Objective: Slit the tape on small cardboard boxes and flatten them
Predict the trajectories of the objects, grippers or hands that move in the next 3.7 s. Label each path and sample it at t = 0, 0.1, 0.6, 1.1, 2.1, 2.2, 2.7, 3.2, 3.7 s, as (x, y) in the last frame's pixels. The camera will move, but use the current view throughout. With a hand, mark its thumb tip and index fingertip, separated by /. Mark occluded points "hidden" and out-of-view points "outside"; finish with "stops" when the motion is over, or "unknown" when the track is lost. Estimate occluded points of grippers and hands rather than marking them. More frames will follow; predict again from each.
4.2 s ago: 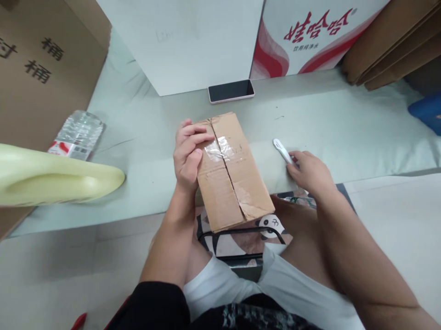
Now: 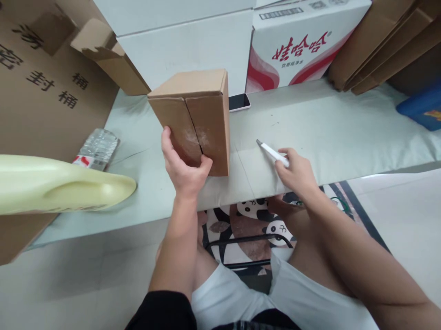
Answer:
small brown cardboard box: (194, 119) (199, 119) (227, 114) (233, 114) (231, 114) (227, 114) (211, 111) (204, 133) (250, 145)
white utility knife: (274, 154) (277, 144) (265, 152) (261, 157) (255, 159) (254, 163) (256, 163) (273, 148) hidden
left hand: (202, 160)/(164, 127) (206, 160)/(170, 126) (226, 158)/(203, 127) (234, 159)/(207, 130) (235, 158)/(205, 130) (232, 156)/(201, 129) (223, 155)/(181, 126) (170, 139)/(182, 135) (196, 154)/(202, 143)
right hand: (277, 163)/(277, 153) (291, 153)/(281, 153) (288, 169)/(274, 159) (279, 172)/(265, 162) (273, 174)/(257, 164) (272, 175)/(257, 167) (276, 176)/(260, 169) (282, 158)/(274, 151) (263, 176)/(262, 159)

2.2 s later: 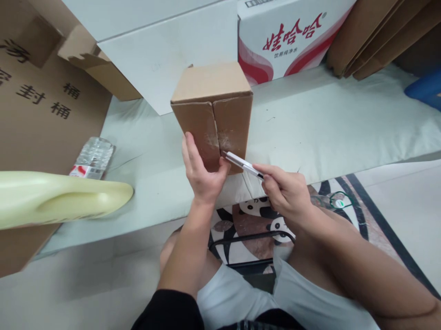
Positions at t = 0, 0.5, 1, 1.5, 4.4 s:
small brown cardboard box: (214, 115) (197, 113) (194, 135) (242, 145) (222, 145)
white utility knife: (244, 165) (246, 165) (268, 146) hidden hidden
left hand: (223, 158)/(187, 132) (214, 157)/(166, 130) (158, 144)/(172, 138) (187, 157)/(194, 146) unknown
right hand: (265, 176)/(248, 168) (268, 176)/(252, 170) (277, 155)/(270, 149) (256, 177)/(256, 158) (282, 150)/(270, 147)

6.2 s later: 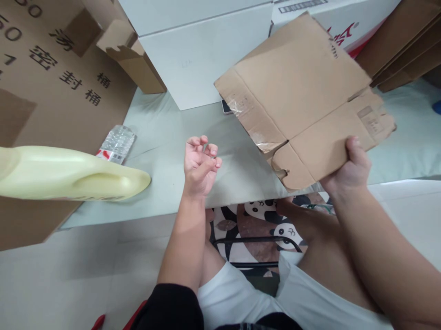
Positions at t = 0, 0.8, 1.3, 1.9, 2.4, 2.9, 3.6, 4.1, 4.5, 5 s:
small brown cardboard box: (305, 101) (438, 103) outside outside outside hidden hidden hidden hidden hidden
small brown cardboard box: (132, 59) (132, 59) (132, 59) (132, 59) (132, 59) (132, 59) (132, 109) (194, 177) (202, 171) (210, 173)
left hand: (221, 162)/(197, 147) (214, 157)/(190, 142) (219, 151)/(199, 139) (215, 139)/(200, 133) (208, 135)/(196, 132) (161, 153)/(160, 153) (130, 160)/(134, 159) (138, 146)/(161, 141) (147, 145)/(177, 148) (146, 145)/(181, 155)
right hand: (351, 135)/(337, 138) outside outside outside outside (204, 99)/(197, 94) (146, 108)/(145, 113) (261, 200)/(262, 210) (273, 202)/(264, 192) (265, 211)/(251, 181)

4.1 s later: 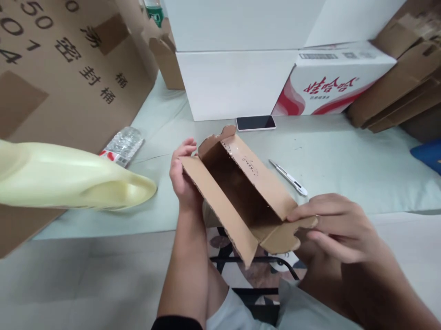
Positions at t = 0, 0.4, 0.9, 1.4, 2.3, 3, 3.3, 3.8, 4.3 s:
small brown cardboard box: (238, 197) (248, 195) (252, 195) (260, 174) (260, 173) (258, 175) (259, 176) (251, 142) (259, 167)
left hand: (173, 156)/(193, 152) (186, 157)/(210, 162) (186, 157)/(211, 169) (196, 162)/(216, 171) (201, 171)/(226, 155) (232, 165)/(213, 145) (227, 160)/(230, 155) (202, 151)/(210, 156) (238, 176)/(232, 179)
right hand: (308, 228)/(302, 237) (327, 234)/(311, 221) (310, 241)/(289, 206) (345, 183)/(309, 164) (297, 177)/(340, 141) (310, 188)/(289, 177) (317, 184)/(297, 174) (294, 197)/(279, 167) (291, 191)/(283, 181)

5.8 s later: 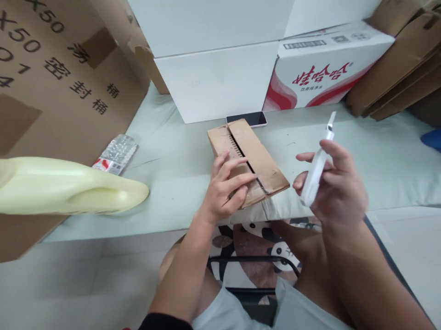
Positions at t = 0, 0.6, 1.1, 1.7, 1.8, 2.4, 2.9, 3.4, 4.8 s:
small brown cardboard box: (247, 163) (248, 162) (246, 160) (248, 158) (248, 159) (250, 159) (235, 153) (232, 152) (223, 153)
white utility knife: (317, 165) (342, 206) (317, 210) (330, 212) (330, 212) (322, 164) (290, 165) stops
left hand: (243, 186)/(255, 177) (246, 184)/(249, 173) (247, 183)/(258, 180) (246, 182)/(257, 180) (247, 182)/(257, 180) (243, 179)/(255, 178) (227, 173)/(238, 164) (223, 173)/(233, 160) (196, 169)/(197, 172)
right hand: (317, 167)/(317, 141) (290, 184)/(294, 183) (275, 182)/(272, 188) (280, 183)/(278, 191) (279, 183)/(278, 192) (306, 170)/(311, 158) (268, 185)/(260, 176) (265, 174)/(258, 170) (268, 178)/(264, 161)

